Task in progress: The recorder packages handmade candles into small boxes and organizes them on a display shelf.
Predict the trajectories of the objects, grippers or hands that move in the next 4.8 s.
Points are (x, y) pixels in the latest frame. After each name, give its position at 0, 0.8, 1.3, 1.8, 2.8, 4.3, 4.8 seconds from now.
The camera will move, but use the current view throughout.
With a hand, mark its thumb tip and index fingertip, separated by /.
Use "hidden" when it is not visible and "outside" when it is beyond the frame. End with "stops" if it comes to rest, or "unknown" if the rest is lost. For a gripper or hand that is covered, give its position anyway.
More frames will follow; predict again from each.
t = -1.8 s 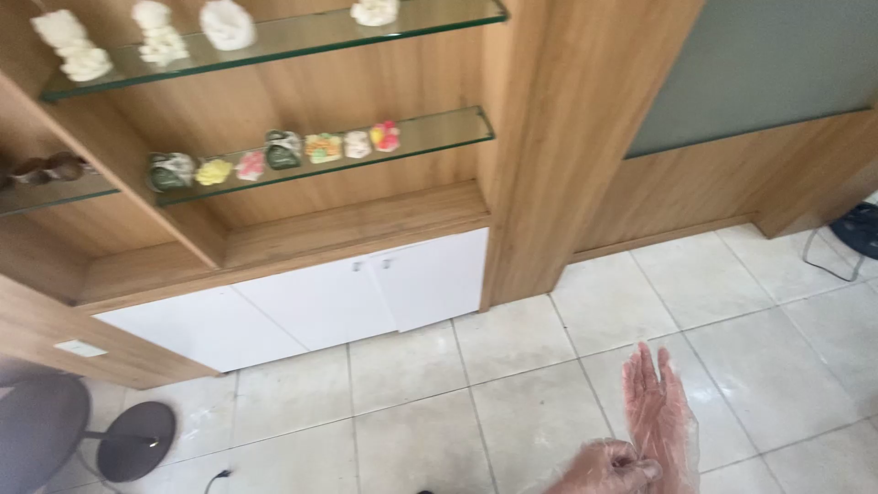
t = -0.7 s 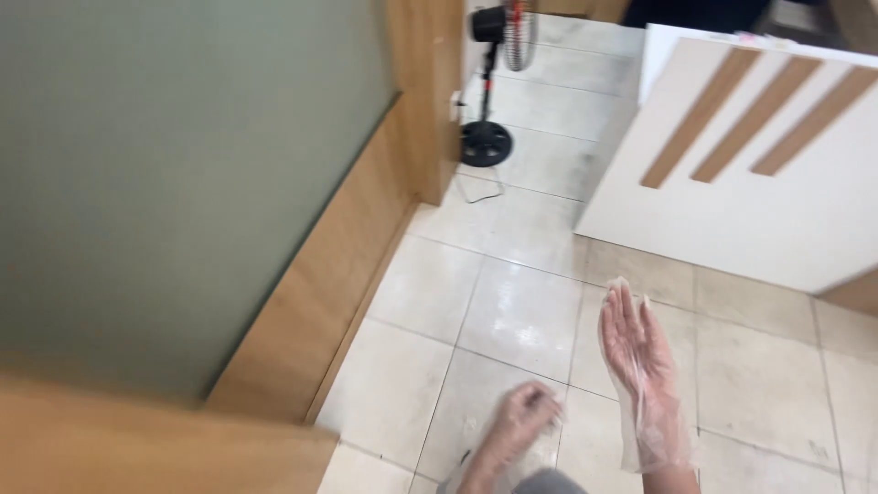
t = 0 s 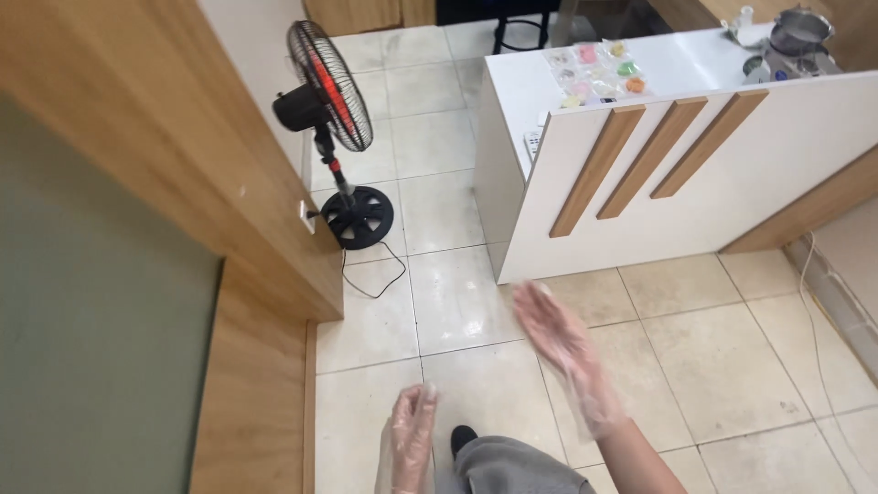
green and white leaf-print gift box: (753, 66) (753, 66) (753, 66) (753, 66) (753, 66) (740, 57) outside
left hand: (432, 395)/(431, 395) (426, 94)/(411, 100) outside outside (726, 3)/(727, 16) (759, 46)/(756, 50) outside
right hand: (544, 293)/(530, 284) (495, 80)/(483, 93) (473, 9)/(475, 24) outside outside/(733, 17) outside/(699, 15) outside

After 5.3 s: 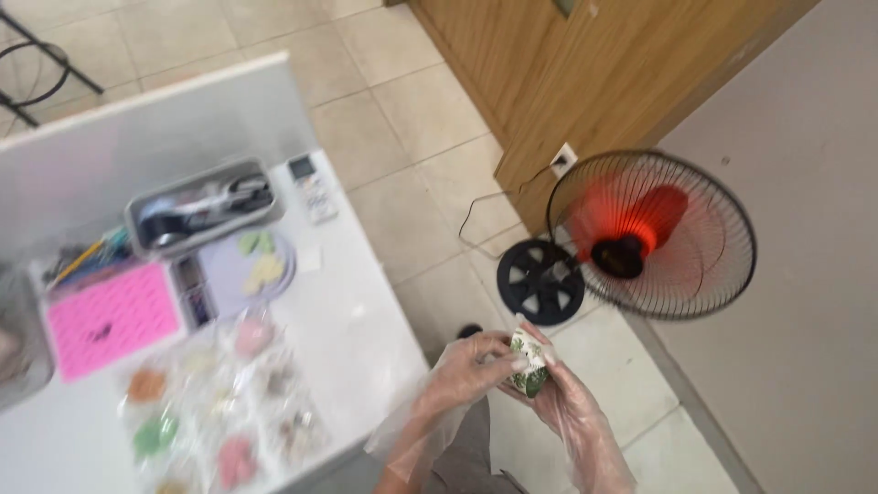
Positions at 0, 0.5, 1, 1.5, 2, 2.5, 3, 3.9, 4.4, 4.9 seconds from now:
green and white leaf-print gift box: (528, 364) (511, 152) outside outside outside outside outside outside outside outside
left hand: (521, 367)/(512, 366) (507, 161)/(499, 170) outside/(463, 12) outside outside outside outside outside outside outside
right hand: (556, 355)/(526, 326) (528, 149)/(509, 152) (478, 25)/(463, 19) outside outside outside outside outside outside outside

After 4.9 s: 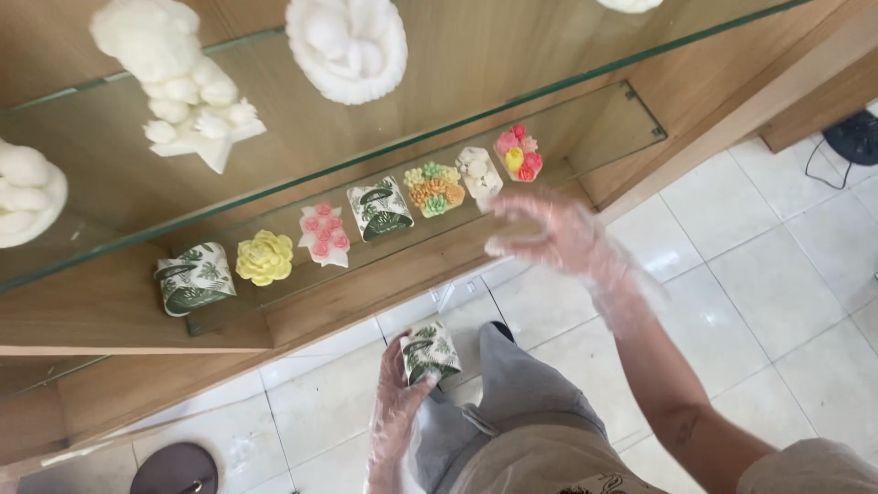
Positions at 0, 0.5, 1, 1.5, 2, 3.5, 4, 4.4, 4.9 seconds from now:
green and white leaf-print gift box: (429, 353) (452, 324) (454, 326) (460, 308) (470, 292) (486, 290) (486, 286) (459, 230) (431, 194)
orange and green succulent candle: (435, 189) (428, 196) (428, 196) (434, 201) (443, 218) (558, 130) (557, 156) stops
left hand: (432, 383)/(405, 336) (457, 351)/(429, 307) (459, 350)/(431, 309) (465, 332)/(437, 293) (475, 314)/(446, 277) (496, 312)/(459, 274) (499, 309)/(444, 266) (472, 317)/(413, 273) (430, 356)/(398, 315)
right hand: (495, 251)/(491, 205) (445, 230)/(401, 165) (451, 225)/(415, 166) (458, 236)/(409, 168) (457, 244)/(424, 191) (570, 160)/(536, 104) (504, 273)/(479, 243) (468, 210)/(460, 201) (440, 180)/(429, 167)

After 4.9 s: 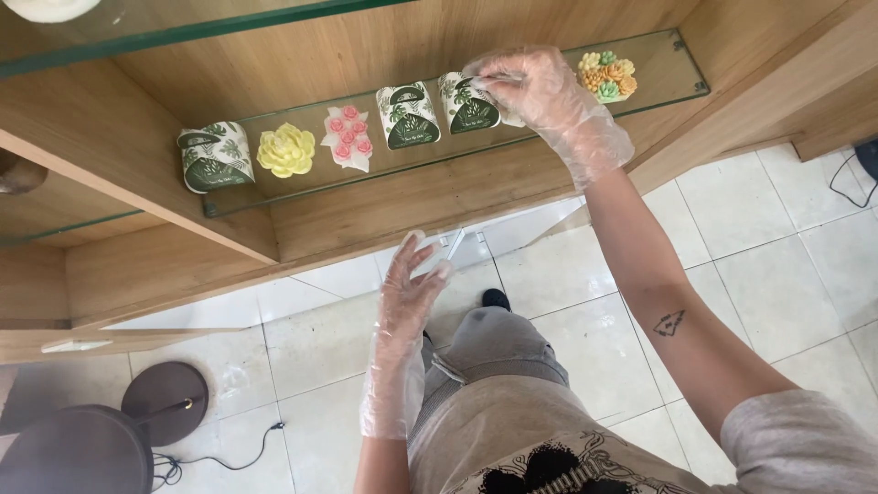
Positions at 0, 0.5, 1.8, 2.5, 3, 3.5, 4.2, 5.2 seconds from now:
green and white leaf-print gift box: (469, 103) (472, 106) (462, 108) (473, 105) (472, 101) (467, 99) (457, 100) (549, 98)
left hand: (442, 277)/(413, 236) (446, 277)/(419, 240) (446, 275)/(428, 242) (439, 277)/(426, 246) (436, 272)/(425, 243) (431, 241)/(402, 209) (418, 171)/(362, 128) (659, 398)/(642, 412)
right hand: (481, 87)/(472, 72) (485, 89)/(482, 75) (473, 70)/(475, 84) (485, 76)/(484, 74) (481, 70)/(486, 73) (481, 69)/(483, 70) (470, 77)/(470, 73) (675, 309)/(640, 289)

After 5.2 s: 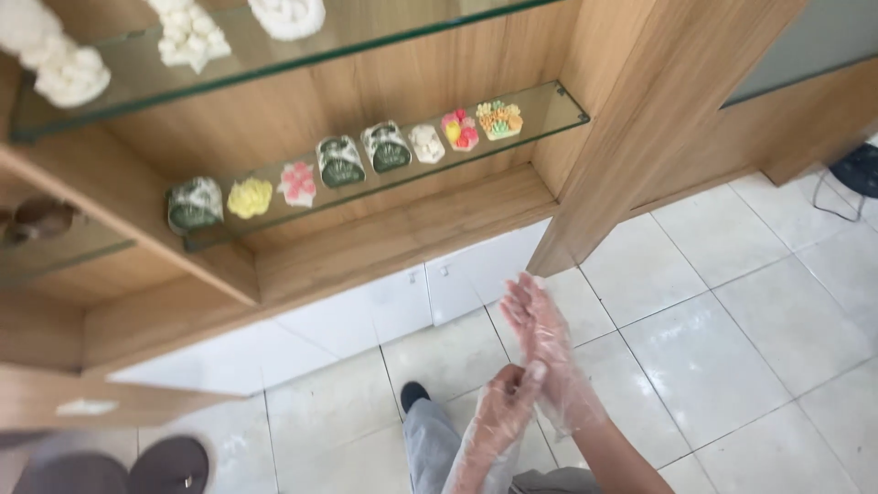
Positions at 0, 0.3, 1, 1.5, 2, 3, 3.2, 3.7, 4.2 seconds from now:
left hand: (533, 364)/(532, 384) (629, 414)/(618, 426) (660, 454)/(646, 461) (497, 349)/(497, 350) (390, 213)/(371, 195) (387, 256)/(365, 239) (405, 260)/(386, 247) (428, 267)/(412, 256) (442, 268)/(428, 258)
right hand: (534, 286)/(516, 278) (603, 316)/(577, 310) (618, 367)/(591, 343) (497, 256)/(484, 247) (421, 253)/(422, 236) (472, 154)/(528, 119) (464, 158)/(515, 121) (469, 148)/(514, 108) (431, 180)/(411, 118)

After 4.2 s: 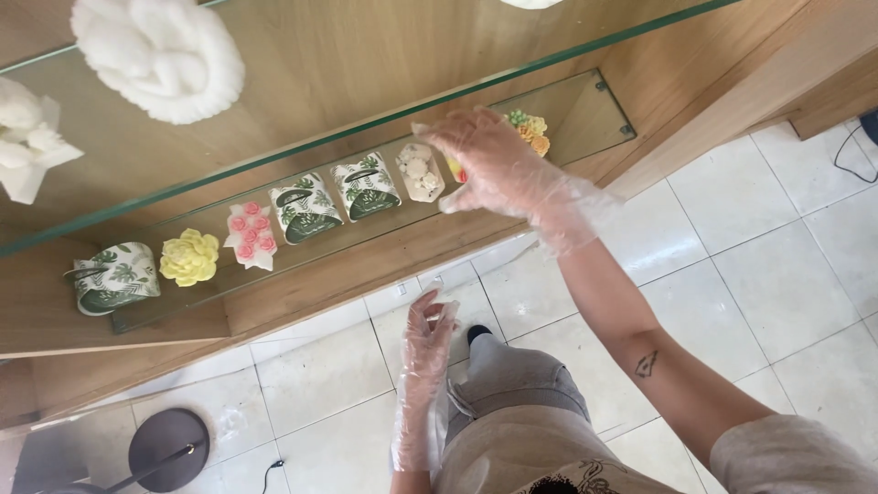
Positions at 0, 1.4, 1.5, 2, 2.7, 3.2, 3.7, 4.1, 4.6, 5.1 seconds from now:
pink, red and yellow flower candle: (457, 167) (475, 196) (477, 211) (595, 182) (632, 125) (620, 107) (610, 94) stops
left hand: (456, 310)/(437, 290) (434, 197)/(467, 195) (440, 201)/(470, 192) (569, 173)/(580, 158) (604, 128)/(624, 132) (594, 180)/(600, 187) (582, 189)/(585, 198) (582, 187)/(583, 197) (578, 192)/(581, 198) (495, 225)/(457, 213)
right hand: (445, 213)/(418, 128) (489, 211)/(452, 161) (495, 220)/(446, 175) (608, 233)/(662, 169) (647, 145)/(622, 144) (610, 136)/(639, 115) (611, 122)/(640, 97) (607, 122)/(638, 100) (607, 125)/(647, 101) (506, 178)/(547, 130)

